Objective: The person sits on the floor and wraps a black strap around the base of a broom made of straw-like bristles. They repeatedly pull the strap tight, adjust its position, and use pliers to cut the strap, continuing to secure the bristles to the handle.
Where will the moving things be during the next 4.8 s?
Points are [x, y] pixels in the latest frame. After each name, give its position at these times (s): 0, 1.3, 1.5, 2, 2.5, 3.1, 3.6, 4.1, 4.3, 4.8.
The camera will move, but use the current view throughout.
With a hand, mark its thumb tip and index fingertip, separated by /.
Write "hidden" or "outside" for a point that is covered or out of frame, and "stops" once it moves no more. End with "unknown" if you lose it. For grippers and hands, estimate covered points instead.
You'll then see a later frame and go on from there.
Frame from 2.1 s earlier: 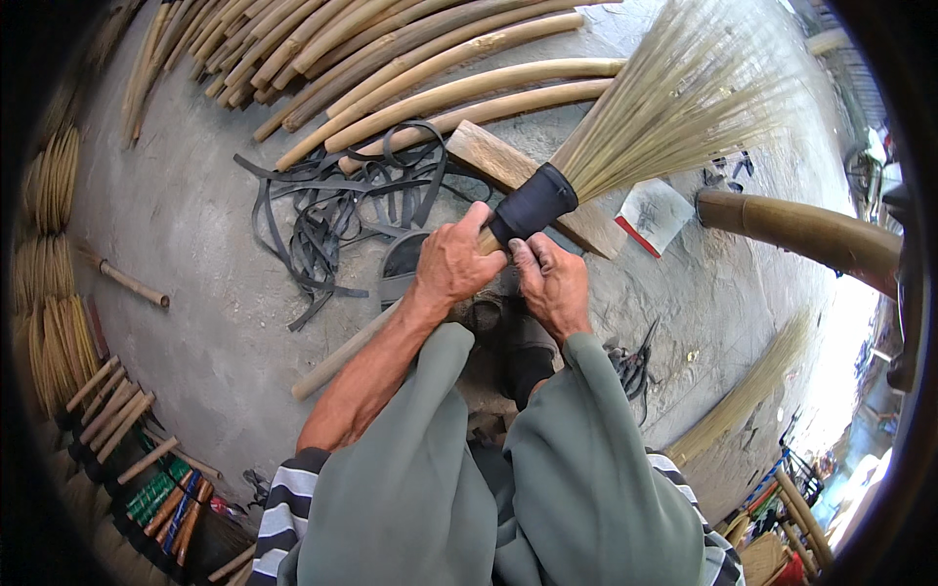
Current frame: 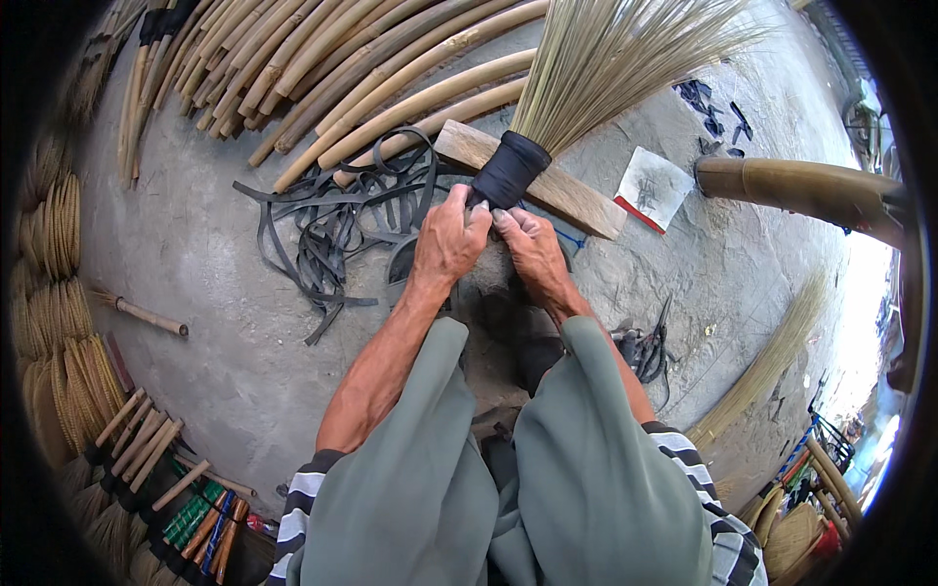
straw broom with wooden handle: [533, 135] [558, 141] [557, 142] [558, 139] [558, 137] [566, 138] stops
black rubber strap: [507, 171] [526, 179] [524, 179] [528, 179] [528, 177] [535, 174] stops
small metal nail: hidden hidden hidden hidden hidden [610, 229] [527, 211] [522, 208] [517, 208] [505, 210]
left hand: [478, 201]/[472, 199] [504, 209]/[488, 198] [504, 210]/[489, 196] [504, 210]/[487, 197] [505, 208]/[487, 194] [513, 208]/[491, 186] [519, 209]/[491, 187] [520, 209]/[499, 187] [519, 211]/[512, 196] [514, 208]/[511, 193]
right hand: [497, 212]/[499, 231] [663, 218]/[666, 215] [659, 205]/[663, 200] [653, 203]/[657, 198] [666, 199]/[668, 193] [623, 215]/[622, 212] [535, 207]/[543, 206] [529, 206]/[540, 203] [527, 206]/[538, 204] [518, 204]/[534, 201]

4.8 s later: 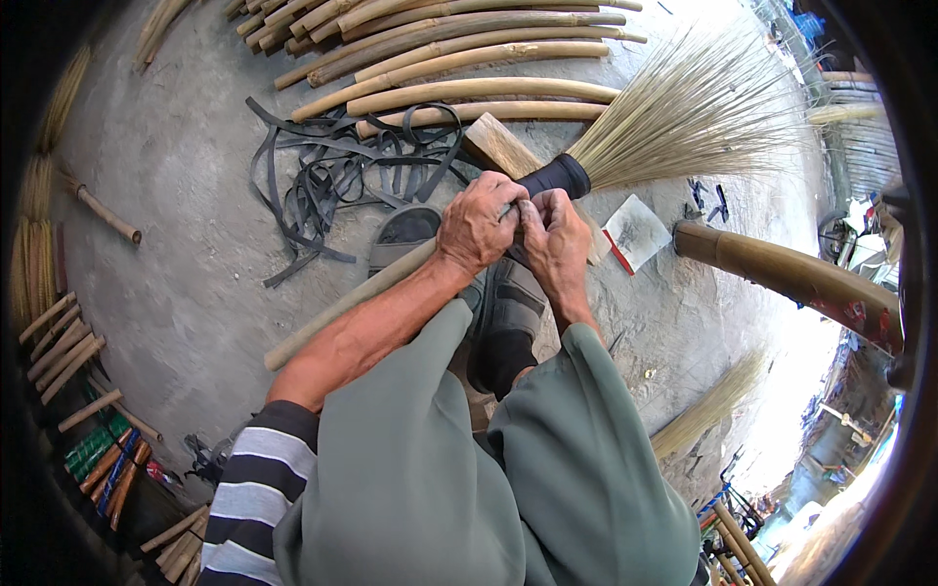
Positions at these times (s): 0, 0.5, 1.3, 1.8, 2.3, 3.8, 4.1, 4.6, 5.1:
black-handled hammer: hidden hidden [576, 344] [544, 301] [573, 259] [603, 236] [557, 239] [577, 282] hidden
left hand: [520, 209]/[521, 195] [521, 205]/[518, 195] [507, 198]/[500, 191] [508, 199]/[504, 191] [520, 204]/[515, 194] [518, 220]/[504, 184] [518, 220]/[506, 185] [489, 226]/[478, 189] [349, 312]/[334, 296]
right hand: [526, 205]/[540, 208] [567, 358]/[586, 346] [549, 373]/[560, 371] [528, 336]/[538, 322] [554, 289]/[569, 277] [573, 274]/[577, 272] [556, 275]/[566, 270] [570, 345]/[577, 335] [595, 484]/[598, 479]

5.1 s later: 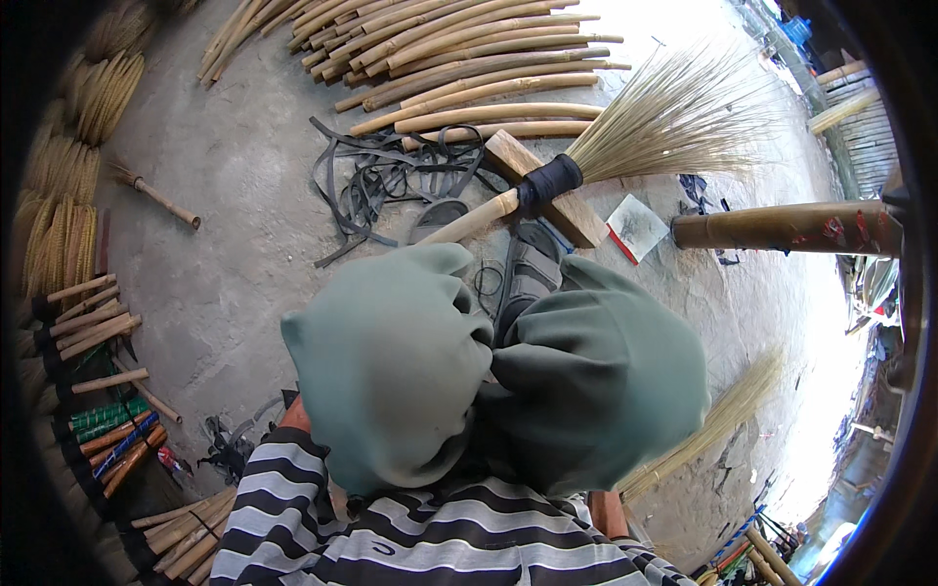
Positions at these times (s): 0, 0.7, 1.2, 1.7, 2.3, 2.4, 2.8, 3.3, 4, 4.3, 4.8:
black-handled scissors: [619, 358] [619, 358] [619, 358] [619, 358] [619, 358] [619, 358] [619, 358] [622, 358] [622, 360] [621, 366] [611, 385]
left hand: [388, 295]/[375, 280] [375, 330]/[365, 318] [373, 257]/[366, 245] [506, 201]/[500, 195] [506, 211]/[504, 211] [502, 212]/[501, 213] [492, 228]/[485, 221] [486, 222]/[481, 216] [479, 215]/[475, 208] [474, 213]/[470, 207] [471, 209]/[468, 204]
right hand: [618, 481]/[622, 478] [608, 388]/[610, 378] [518, 215]/[512, 214] [531, 250]/[529, 261] [562, 289]/[563, 287] [599, 320]/[602, 319] [587, 385]/[604, 385] [599, 380]/[610, 379] [594, 377]/[607, 380] [596, 382]/[609, 386] [586, 396]/[587, 403]

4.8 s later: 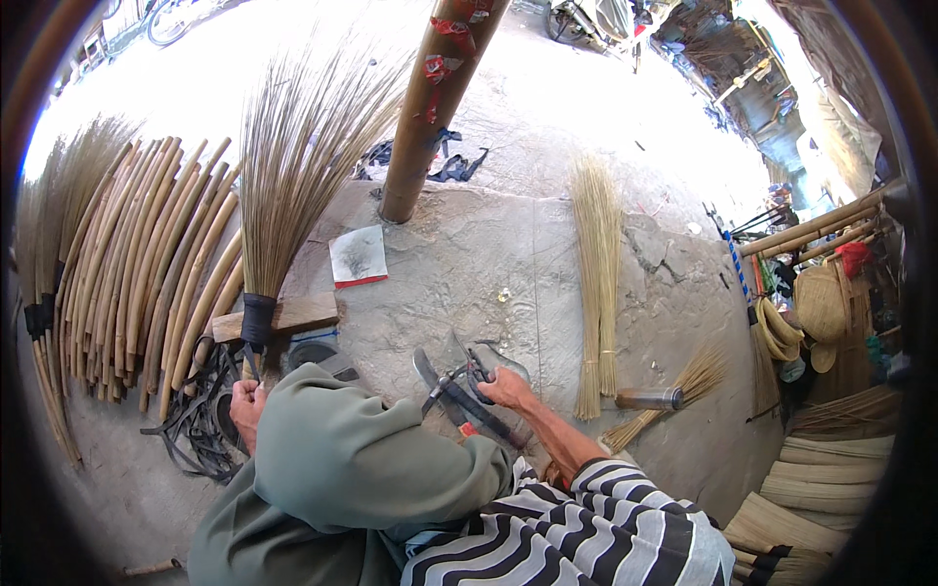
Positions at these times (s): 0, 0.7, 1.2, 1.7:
black rubber strap: [256, 322] [246, 326] [240, 327] [231, 333]
black-handled scissors: [473, 368] [323, 344] [252, 350] [246, 359]
left hand: [258, 387]/[254, 385] [218, 364]/[214, 361] [211, 348]/[209, 349] [214, 352]/[212, 353]
right hand: [480, 386]/[491, 384] [382, 361]/[379, 332] [301, 353]/[292, 321] [283, 360]/[281, 331]

